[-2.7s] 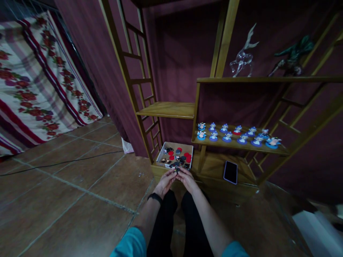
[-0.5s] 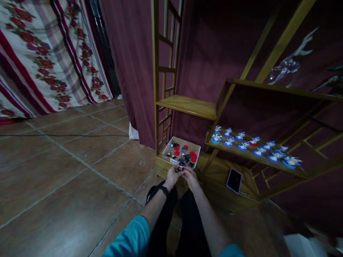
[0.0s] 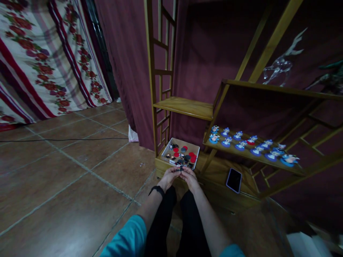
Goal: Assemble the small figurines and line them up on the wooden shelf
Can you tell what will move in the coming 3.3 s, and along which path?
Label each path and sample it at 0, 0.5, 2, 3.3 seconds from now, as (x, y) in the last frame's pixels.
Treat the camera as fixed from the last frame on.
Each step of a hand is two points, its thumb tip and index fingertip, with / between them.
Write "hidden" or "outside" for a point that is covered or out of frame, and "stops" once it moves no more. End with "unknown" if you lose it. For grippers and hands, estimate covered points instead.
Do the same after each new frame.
black-haired figurine in dark outfit on a gray base: (180, 168) (181, 167) (172, 164) (164, 153)
left hand: (182, 173)/(181, 169) (181, 173)/(180, 168) (175, 172)/(171, 165) (167, 160)/(163, 153)
right hand: (183, 172)/(184, 168) (183, 172)/(184, 168) (192, 184)/(187, 182) (195, 191)/(188, 188)

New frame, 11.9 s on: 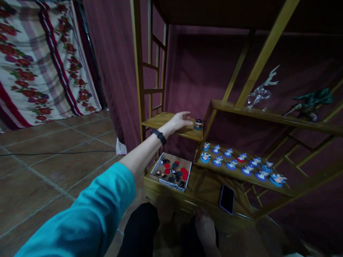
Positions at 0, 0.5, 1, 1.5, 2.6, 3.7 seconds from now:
black-haired figurine in black-and-white outfit: (164, 162) (164, 162) (164, 162) (161, 163) (165, 162) (173, 168)
right hand: (200, 215)/(194, 216) (190, 205)/(183, 205) (172, 171)/(168, 169) (162, 165)/(160, 163) (168, 162)/(164, 163) (172, 170)/(173, 167)

